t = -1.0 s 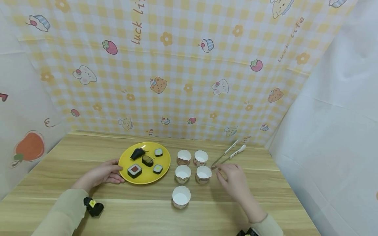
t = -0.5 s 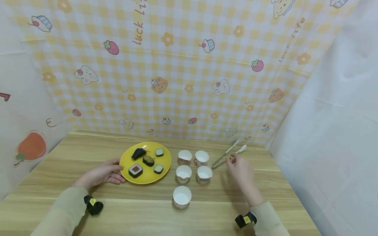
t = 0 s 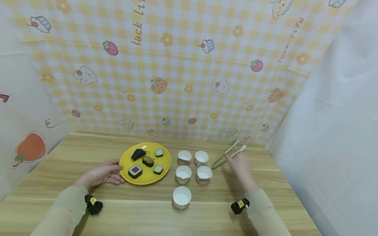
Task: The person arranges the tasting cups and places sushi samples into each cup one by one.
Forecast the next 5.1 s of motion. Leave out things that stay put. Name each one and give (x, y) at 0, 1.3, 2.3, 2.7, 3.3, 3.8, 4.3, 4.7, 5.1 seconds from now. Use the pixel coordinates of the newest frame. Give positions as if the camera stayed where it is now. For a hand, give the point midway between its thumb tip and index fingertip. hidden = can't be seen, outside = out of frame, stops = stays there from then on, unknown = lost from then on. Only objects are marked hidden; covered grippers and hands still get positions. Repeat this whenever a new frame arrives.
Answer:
metal tongs with white tips: (230, 153) (231, 153) (233, 155) (233, 156) (235, 158) (236, 156) (234, 153) (230, 152) (223, 150)
right hand: (227, 158) (218, 161) (221, 164) (224, 164) (228, 165) (233, 165) (235, 165) (232, 162) (226, 162)

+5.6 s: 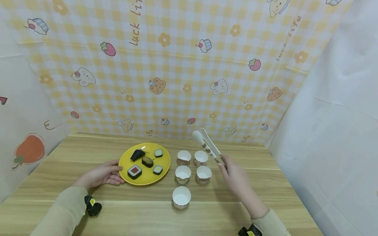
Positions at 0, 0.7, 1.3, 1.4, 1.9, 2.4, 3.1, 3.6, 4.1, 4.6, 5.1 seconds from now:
metal tongs with white tips: (212, 149) (197, 155) (185, 161) (183, 162) (177, 165) (172, 167) (170, 167) stops
right hand: (218, 161) (205, 164) (193, 169) (192, 170) (186, 171) (180, 172) (176, 172) stops

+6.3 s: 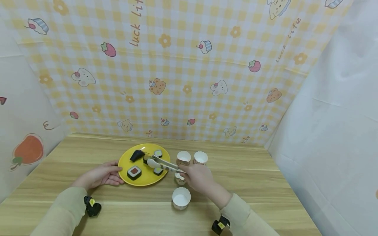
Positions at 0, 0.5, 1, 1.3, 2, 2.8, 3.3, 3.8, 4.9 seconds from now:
metal tongs with white tips: (169, 166) (173, 165) (179, 164) (184, 163) (198, 161) (205, 163) (205, 163) (205, 163) (201, 162)
oval gunkan sushi with orange-brown topping: (148, 159) (150, 158) (156, 155) (162, 153) (176, 151) (184, 153) (184, 154) (184, 154) (182, 158)
right hand: (177, 173) (181, 173) (188, 171) (194, 170) (208, 170) (215, 172) (215, 171) (214, 170) (211, 170)

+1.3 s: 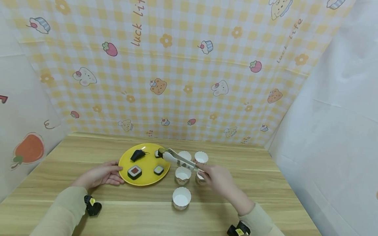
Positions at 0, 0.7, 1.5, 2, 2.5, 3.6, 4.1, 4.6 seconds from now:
metal tongs with white tips: (185, 163) (199, 161) (205, 163) (206, 163) (206, 163) (202, 162) (198, 162) (191, 166)
oval gunkan sushi with orange-brown topping: (163, 153) (177, 151) (184, 153) (184, 153) (184, 154) (182, 158) stops
right hand: (194, 170) (209, 170) (215, 172) (215, 171) (215, 170) (212, 170) (207, 170) (200, 173)

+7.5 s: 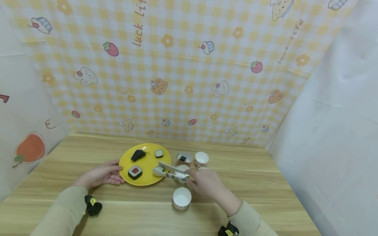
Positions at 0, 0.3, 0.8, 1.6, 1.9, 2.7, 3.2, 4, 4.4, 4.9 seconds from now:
metal tongs with white tips: (175, 173) (175, 173) (175, 172) (177, 170) (178, 169) (187, 166) (194, 164) (204, 163) (208, 164) (213, 165)
small square sushi roll with pale green center: (159, 169) (160, 169) (160, 168) (162, 165) (163, 164) (171, 158) (178, 156) (189, 154) (194, 154) (199, 155)
right hand: (184, 179) (184, 179) (184, 178) (186, 178) (188, 177) (196, 175) (204, 175) (214, 175) (217, 175) (221, 175)

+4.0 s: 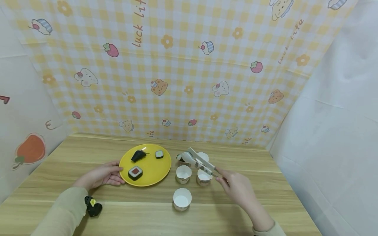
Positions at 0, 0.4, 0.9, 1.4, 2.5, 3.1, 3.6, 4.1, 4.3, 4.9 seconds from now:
metal tongs with white tips: (204, 164) (208, 164) (213, 166) (217, 166) (218, 167) (216, 166) (211, 164) (206, 162) (202, 161) (194, 162)
small square sushi roll with pale green center: (189, 155) (194, 155) (199, 155) (202, 156) (201, 160) stops
right hand: (214, 175) (217, 176) (222, 176) (226, 176) (226, 176) (225, 176) (220, 173) (215, 171) (212, 170) (202, 169)

